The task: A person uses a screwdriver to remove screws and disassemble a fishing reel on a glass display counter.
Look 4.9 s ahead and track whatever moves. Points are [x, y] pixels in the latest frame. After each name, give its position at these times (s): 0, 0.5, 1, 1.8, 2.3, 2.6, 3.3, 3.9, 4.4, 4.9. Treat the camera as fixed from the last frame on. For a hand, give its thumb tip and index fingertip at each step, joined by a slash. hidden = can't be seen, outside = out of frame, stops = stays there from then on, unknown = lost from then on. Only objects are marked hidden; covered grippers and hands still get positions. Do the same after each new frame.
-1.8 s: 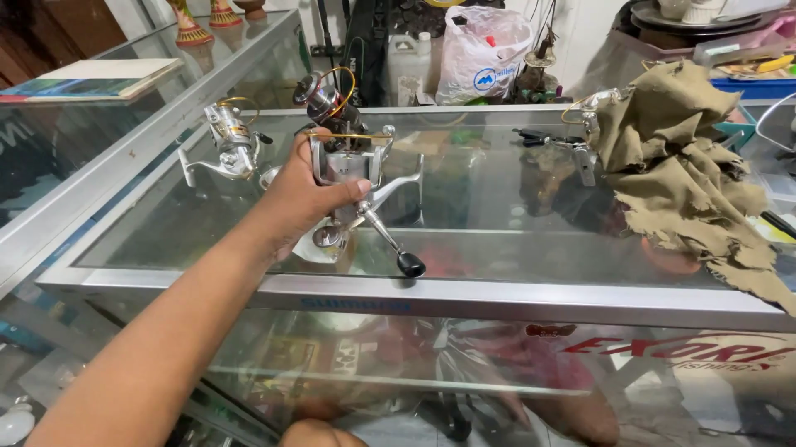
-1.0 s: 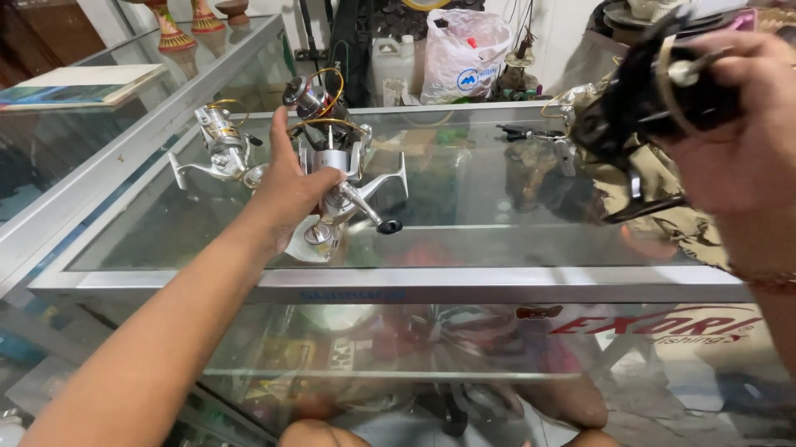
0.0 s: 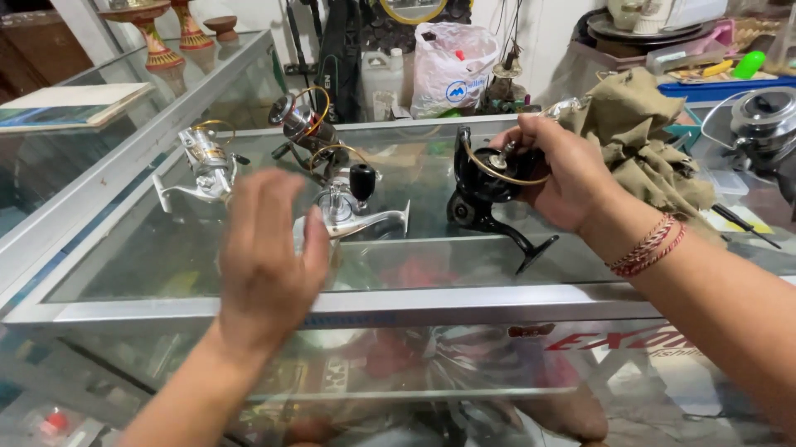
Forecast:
black fishing reel: [490, 186] [491, 206] [475, 211] [515, 235] [501, 230] [468, 211] [463, 212] [468, 225] [460, 219] [459, 222]
thin black screwdriver: [740, 222] [740, 222] [740, 222] [740, 222] [740, 222] [740, 222] [730, 215] [534, 256] [507, 277] [515, 274]
left hand: [326, 221]/[309, 172] [497, 198]/[484, 169] [470, 196]/[447, 192] [514, 228]/[489, 205] [486, 212]/[471, 212] [450, 199]/[437, 201] [436, 193]/[441, 186] [427, 200]/[437, 204] [414, 197]/[449, 191] [404, 193]/[469, 203]
right hand: [522, 113]/[496, 142] [514, 123]/[504, 142] [548, 185]/[531, 175] [581, 223]/[573, 210] [574, 227]/[568, 213] [573, 221]/[564, 166] [732, 213]/[743, 174] [529, 272]/[531, 253] [529, 288]/[510, 263] [527, 282]/[524, 274]

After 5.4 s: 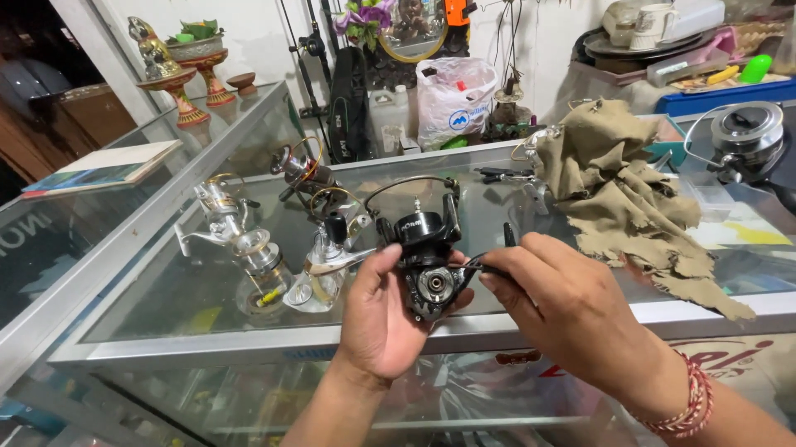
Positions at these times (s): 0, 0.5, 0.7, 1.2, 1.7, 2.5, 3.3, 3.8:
black fishing reel: [428, 256] [426, 279] [426, 282] [418, 283] [418, 283] [416, 286] [407, 305] [434, 301]
thin black screwdriver: [485, 268] [477, 287] [473, 289] [459, 291] [467, 298] [455, 287] [445, 321] [498, 314]
left hand: [382, 242]/[441, 236] [409, 290]/[407, 248] [410, 299]/[406, 248] [405, 299]/[405, 247] [399, 299]/[402, 242] [399, 293]/[426, 262] [408, 309]/[414, 260] [427, 311]/[458, 282]
right hand: [489, 275]/[490, 263] [483, 293]/[481, 284] [478, 296]/[477, 295] [467, 300]/[462, 288] [479, 297]/[474, 292] [459, 297]/[472, 292] [448, 324]/[464, 305] [479, 313]/[482, 298]

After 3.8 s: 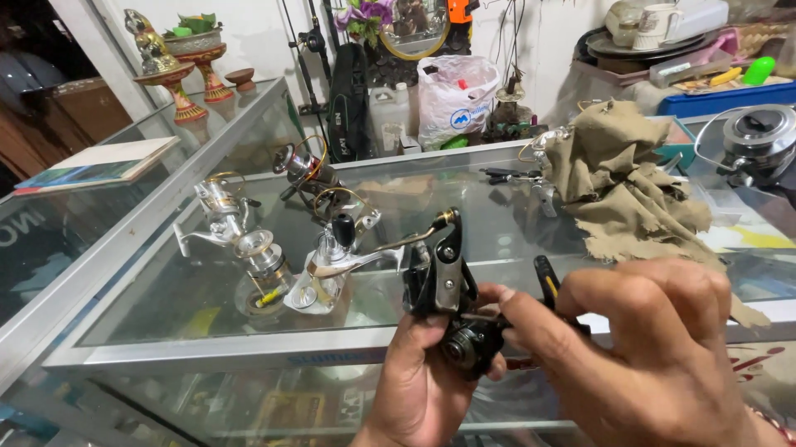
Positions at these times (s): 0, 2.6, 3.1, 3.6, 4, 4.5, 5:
black fishing reel: [450, 308] [414, 243] [403, 246] [394, 243] stops
thin black screwdriver: [529, 327] [739, 278] stops
clear screwdriver with red collar: hidden hidden [516, 232] [542, 222] [565, 250] [555, 275] [513, 274]
left hand: [444, 318]/[475, 288] [424, 240]/[420, 234] [412, 245]/[424, 244] [406, 241]/[411, 238] [402, 241]/[411, 245] [402, 245]/[398, 233] [400, 242]/[384, 236]

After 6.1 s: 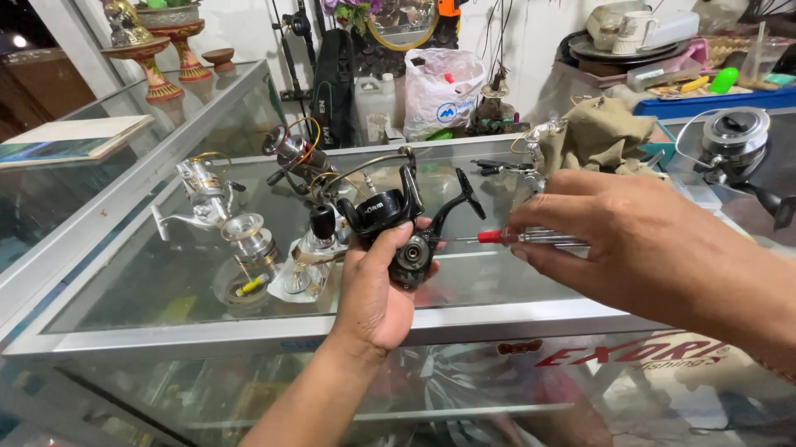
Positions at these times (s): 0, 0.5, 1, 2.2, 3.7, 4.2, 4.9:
clear screwdriver with red collar: [512, 236] [503, 242] [493, 249] [449, 235] [467, 216] [472, 214] [457, 206]
left hand: [408, 226]/[412, 214] [416, 229]/[415, 215] [424, 227]/[418, 216] [419, 230]/[432, 235] [386, 231]/[428, 232] [386, 229]/[427, 230] [387, 229]/[421, 231]
right hand: [521, 255]/[505, 233] [508, 259]/[500, 240] [494, 257]/[497, 246] [450, 230]/[473, 206] [478, 212]/[454, 184] [490, 214]/[442, 187] [509, 176]/[478, 182]

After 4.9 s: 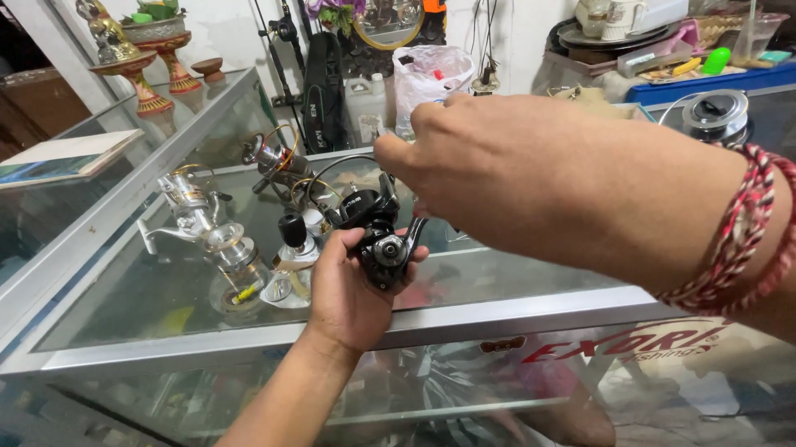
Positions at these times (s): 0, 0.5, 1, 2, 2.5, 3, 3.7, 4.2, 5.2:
clear screwdriver with red collar: [418, 209] hidden hidden [444, 235] [433, 248] [441, 264] [462, 273] [452, 276] [429, 213]
left hand: [363, 233]/[399, 233] [363, 234]/[401, 235] [362, 235]/[399, 234] [366, 236]/[400, 224] [359, 239]/[398, 222] [369, 253]/[396, 230] [411, 275]/[362, 207] [405, 275]/[362, 211] [361, 237]/[400, 229]
right hand: [468, 176]/[438, 183] [444, 185]/[435, 183] [453, 207]/[454, 209] [472, 249]/[469, 229] [448, 267]/[449, 242] [436, 264]/[437, 288] [470, 285]/[439, 269] [461, 286]/[432, 266] [424, 216]/[444, 202]

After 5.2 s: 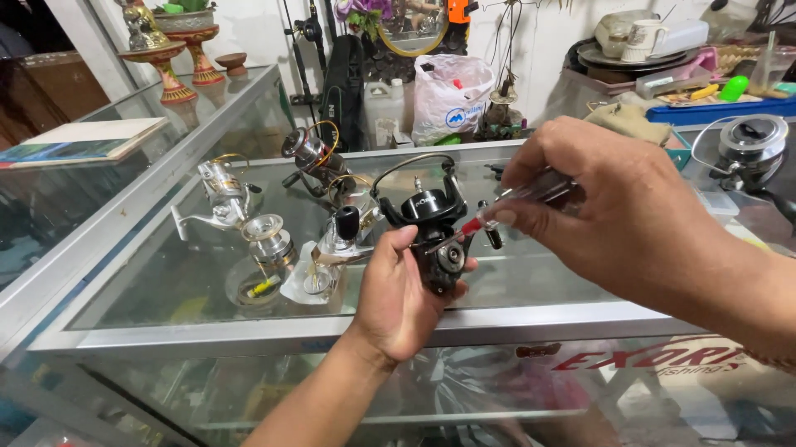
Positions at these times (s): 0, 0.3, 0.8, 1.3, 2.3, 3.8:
black fishing reel: [435, 231] [431, 230] [430, 230] [428, 230] [423, 247] [421, 242]
clear screwdriver with red collar: [504, 209] [481, 221] [479, 218] [478, 211] [448, 242] [444, 243]
left hand: [415, 231]/[451, 226] [405, 221]/[445, 214] [406, 215]/[446, 216] [401, 214]/[442, 216] [402, 210]/[445, 212] [390, 216]/[438, 216]
right hand: [499, 211]/[519, 199] [499, 204]/[499, 180] [502, 212]/[481, 185] [509, 211]/[467, 162] [461, 232]/[412, 204] [463, 238]/[397, 221]

